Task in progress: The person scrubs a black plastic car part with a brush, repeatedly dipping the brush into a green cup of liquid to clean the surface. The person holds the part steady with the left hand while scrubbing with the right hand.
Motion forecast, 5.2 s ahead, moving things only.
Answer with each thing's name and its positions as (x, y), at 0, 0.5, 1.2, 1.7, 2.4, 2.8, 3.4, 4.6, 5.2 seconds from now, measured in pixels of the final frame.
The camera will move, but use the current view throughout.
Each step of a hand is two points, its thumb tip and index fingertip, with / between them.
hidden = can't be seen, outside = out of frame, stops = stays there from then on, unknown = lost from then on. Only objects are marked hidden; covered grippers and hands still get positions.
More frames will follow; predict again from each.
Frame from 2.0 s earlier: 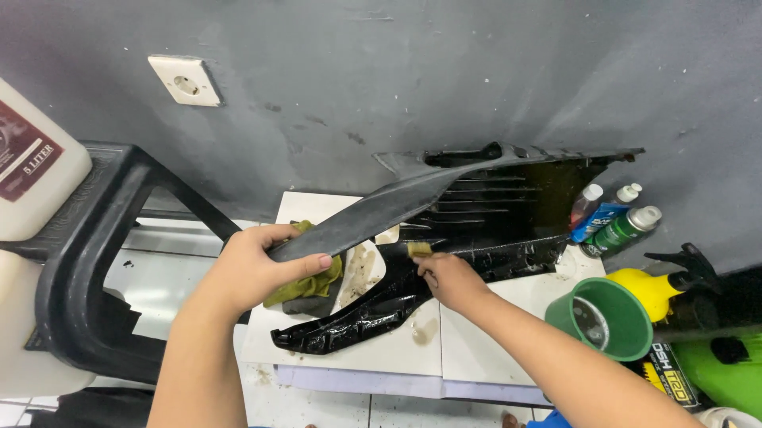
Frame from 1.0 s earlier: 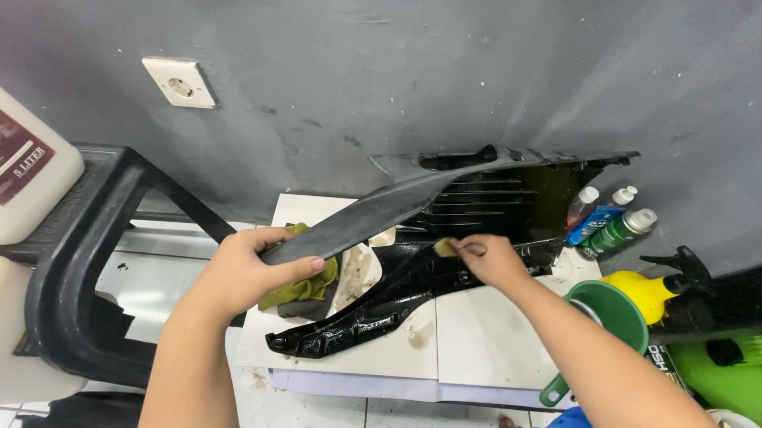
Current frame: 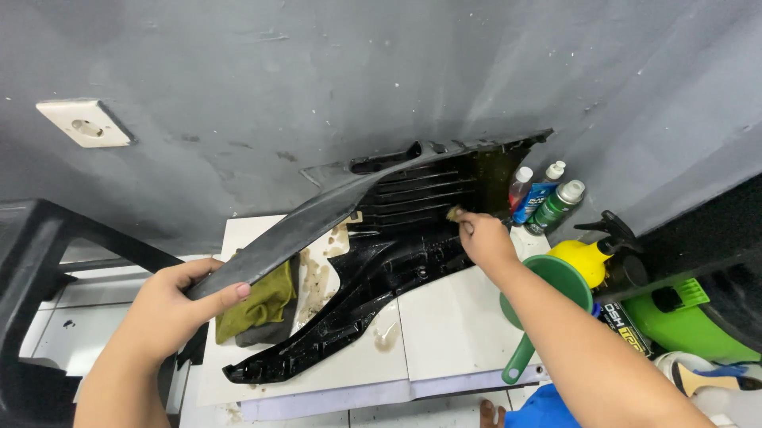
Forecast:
small wooden-handled brush: (461, 218) (398, 263) (437, 243) (481, 220) (442, 238) (498, 212) (428, 239) (469, 208) (425, 226)
left hand: (246, 289)/(244, 285) (244, 288)/(242, 286) (239, 287)/(237, 284) (238, 287)/(237, 285) (235, 287)/(237, 282) (235, 287)/(235, 285) (239, 287)/(239, 284) (234, 284)/(234, 280) (229, 282)/(230, 274)
right hand: (467, 225)/(455, 221) (408, 270)/(400, 269) (437, 256)/(425, 259) (492, 224)/(478, 223) (445, 242)/(439, 243) (505, 222)/(489, 221) (432, 245)/(426, 238) (480, 220)/(473, 215) (428, 240)/(421, 233)

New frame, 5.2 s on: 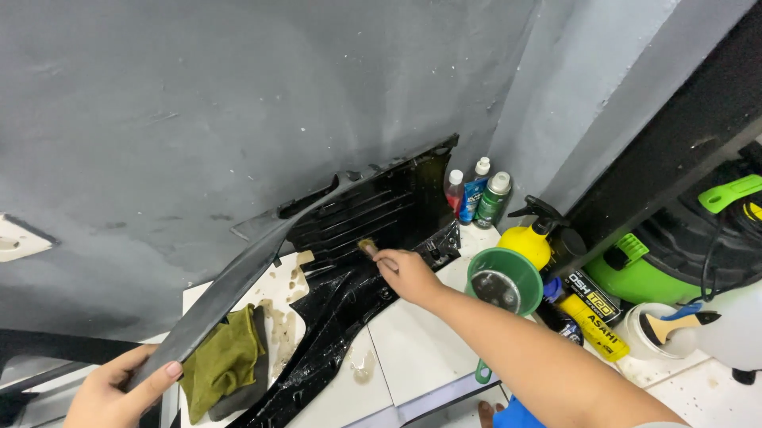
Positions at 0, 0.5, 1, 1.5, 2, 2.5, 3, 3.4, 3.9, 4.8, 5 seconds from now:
small wooden-handled brush: (374, 252) (439, 216) (390, 241) (413, 232) (362, 256) (320, 285) (344, 276) (332, 277) (318, 283) (380, 262) (382, 259)
black plastic vehicle panel: (344, 253) (344, 254) (344, 254) (344, 256) (339, 258) (335, 266) (326, 271) (327, 270) (324, 274) (336, 275) (340, 275)
left hand: (178, 363)/(181, 353) (182, 362)/(182, 357) (180, 363)/(182, 357) (185, 362)/(188, 359) (188, 362)/(191, 361) (191, 367)/(196, 359) (190, 362)/(194, 356) (191, 366)/(193, 360) (197, 358)/(187, 360) (194, 363)/(173, 346) (189, 357)/(166, 341)
right hand: (380, 265)/(372, 259) (438, 229)/(432, 223) (399, 244)/(392, 243) (413, 248)/(404, 249) (372, 265)/(364, 266) (350, 311)/(333, 308) (361, 296)/(348, 300) (351, 292)/(338, 296) (334, 301)/(322, 299) (388, 277)/(386, 280) (389, 278)/(386, 280)

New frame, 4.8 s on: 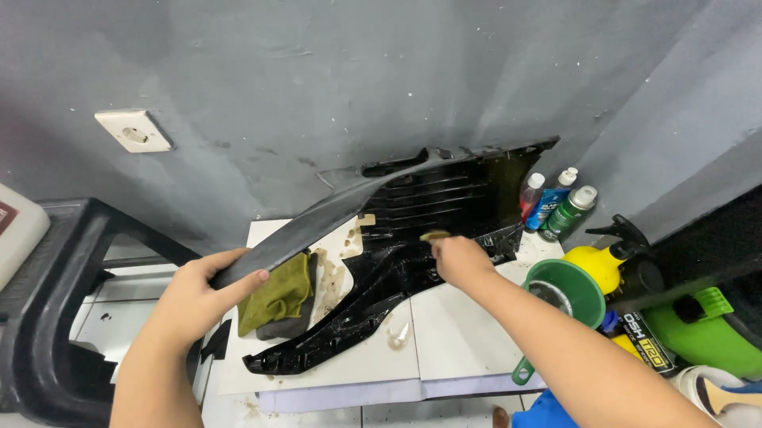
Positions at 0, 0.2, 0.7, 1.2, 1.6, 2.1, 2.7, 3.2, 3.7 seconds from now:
small wooden-handled brush: (437, 240) (440, 238) (439, 229) (438, 232) (422, 238) (411, 239) (401, 237) (441, 230) (448, 224)
black plastic vehicle panel: (408, 234) (411, 235) (418, 232) (426, 237) (423, 241) (421, 240) (413, 233) (404, 226) (401, 223)
right hand: (442, 257)/(438, 260) (443, 257)/(439, 259) (442, 243)/(437, 245) (442, 252)/(437, 252) (429, 263)/(423, 258) (418, 260)/(412, 252) (412, 259)/(402, 251) (443, 255)/(437, 248) (448, 246)/(442, 239)

